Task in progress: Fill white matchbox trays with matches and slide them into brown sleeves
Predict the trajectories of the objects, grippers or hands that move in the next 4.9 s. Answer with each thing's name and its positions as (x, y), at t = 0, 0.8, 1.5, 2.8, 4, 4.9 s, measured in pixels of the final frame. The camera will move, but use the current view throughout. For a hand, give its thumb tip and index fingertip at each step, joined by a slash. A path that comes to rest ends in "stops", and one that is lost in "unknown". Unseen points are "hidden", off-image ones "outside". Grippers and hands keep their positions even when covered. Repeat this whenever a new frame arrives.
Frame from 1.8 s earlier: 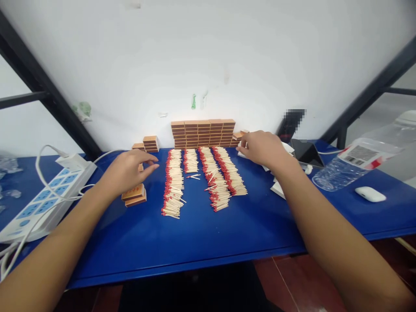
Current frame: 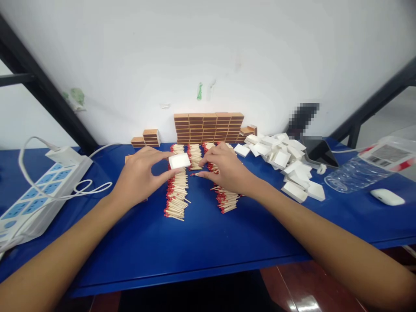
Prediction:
white matchbox tray: (179, 161) (189, 176) (191, 177) (179, 166) stops
left hand: (180, 170)/(176, 157) (190, 185)/(188, 170) (191, 185)/(191, 171) (177, 174)/(175, 161) (179, 173)/(174, 158) (178, 176)/(174, 162)
right hand: (197, 176)/(200, 169) (197, 171)/(201, 175) (196, 167)/(200, 172) (201, 168)/(205, 171) (200, 166)/(201, 166) (200, 170)/(202, 170)

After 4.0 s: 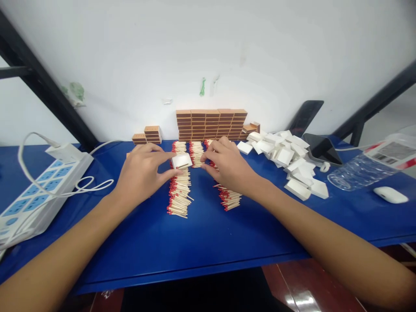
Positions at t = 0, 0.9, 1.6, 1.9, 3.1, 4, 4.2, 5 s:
white matchbox tray: (181, 161) (181, 164) (182, 163) (187, 167) (184, 166) (188, 172) (187, 174) (181, 160)
left hand: (182, 171)/(176, 155) (180, 173)/(176, 159) (182, 172)/(177, 158) (185, 176)/(182, 161) (183, 175)/(179, 160) (189, 181)/(187, 166) (190, 183)/(188, 169) (181, 169)/(175, 157)
right hand: (202, 163)/(203, 163) (202, 167)/(204, 168) (202, 169)/(204, 170) (198, 161)/(201, 165) (199, 161)/(202, 164) (193, 170)/(194, 175) (191, 173)/(191, 177) (201, 167)/(200, 166)

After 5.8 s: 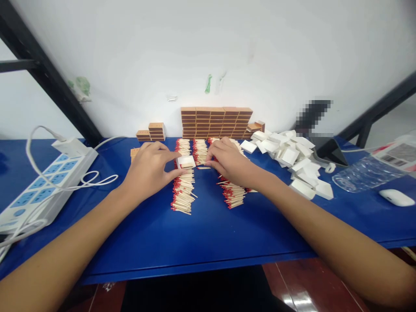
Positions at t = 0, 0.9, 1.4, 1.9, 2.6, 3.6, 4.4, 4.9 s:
white matchbox tray: (186, 162) (194, 168) (187, 161) (187, 158) (195, 168) (187, 158) (186, 158) (191, 163)
red-tipped match: hidden hidden (202, 168) (202, 168) (202, 168) (202, 168) (204, 177) (201, 163)
left hand: (186, 170)/(181, 157) (194, 178)/(191, 162) (188, 169)/(182, 155) (188, 165)/(180, 154) (195, 177)/(191, 162) (187, 166)/(181, 153) (185, 166)/(180, 153) (189, 171)/(186, 157)
right hand: (207, 161)/(209, 164) (200, 169)/(202, 172) (205, 156)/(206, 160) (204, 169)/(207, 167) (202, 162)/(206, 166) (202, 163)/(207, 168) (207, 173)/(207, 175) (207, 162)/(210, 166)

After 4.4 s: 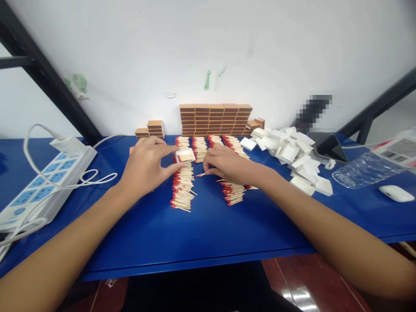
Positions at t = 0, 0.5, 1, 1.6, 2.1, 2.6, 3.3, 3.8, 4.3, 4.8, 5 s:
white matchbox tray: (185, 155) (190, 161) (195, 166) (185, 154) (185, 155) (195, 167) (183, 153) (190, 161) (183, 154) (183, 155) (185, 159)
red-tipped match: (203, 174) (200, 161) hidden hidden hidden hidden hidden hidden hidden hidden hidden
left hand: (184, 164)/(179, 150) (188, 169)/(185, 155) (195, 175)/(191, 161) (185, 161)/(179, 149) (185, 163)/(179, 150) (194, 175)/(191, 160) (183, 159)/(176, 148) (189, 170)/(185, 156) (184, 161)/(176, 150) (184, 162)/(176, 151) (185, 167)/(180, 154)
right hand: (206, 171)/(206, 172) (206, 159)/(210, 163) (200, 163)/(203, 166) (205, 163)/(205, 165) (204, 165)/(207, 166) (197, 161)/(201, 167) (204, 163)/(204, 163) (201, 157)/(203, 160) (204, 158)/(203, 158) (203, 162)/(205, 164) (203, 156)/(205, 158)

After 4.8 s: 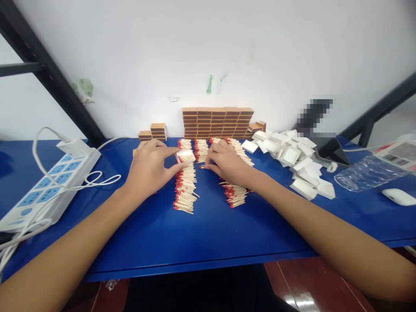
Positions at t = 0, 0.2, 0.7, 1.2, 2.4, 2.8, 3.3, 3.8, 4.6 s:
white matchbox tray: (185, 157) (188, 161) (189, 157) (186, 159) (196, 167) (188, 158) stops
left hand: (187, 164)/(179, 153) (188, 169)/(183, 156) (189, 165)/(183, 153) (186, 166)/(180, 154) (195, 174)/(192, 161) (188, 166)/(182, 154) stops
right hand: (206, 165)/(207, 166) (206, 158)/(207, 161) (206, 156)/(205, 159) (207, 165)/(208, 167) (200, 159)/(201, 163) (206, 156)/(205, 158) (205, 167)/(207, 167) (208, 170)/(209, 172) (209, 173)/(210, 175)

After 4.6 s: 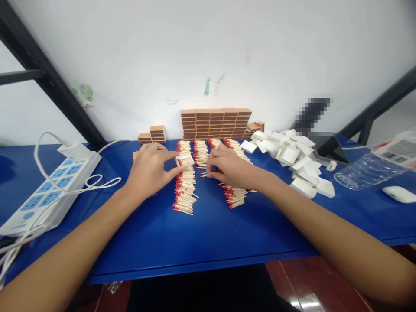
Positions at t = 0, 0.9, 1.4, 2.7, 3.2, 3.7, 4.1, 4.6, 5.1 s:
white matchbox tray: (185, 160) (193, 162) (185, 158) (194, 164) (186, 158) (186, 159) (186, 160) (186, 161) (196, 170)
left hand: (186, 167)/(179, 156) (192, 170)/(185, 157) (188, 165)/(179, 154) (194, 173)/(188, 159) (188, 165)/(180, 154) (188, 166)/(180, 155) (188, 167)/(180, 156) (187, 168)/(181, 157) (196, 177)/(193, 164)
right hand: (208, 174)/(209, 176) (203, 159)/(204, 162) (205, 171)/(206, 172) (203, 157)/(205, 160) (205, 168)/(206, 168) (205, 167)/(206, 168) (206, 168)/(207, 170) (205, 171)/(208, 172) (200, 163)/(203, 166)

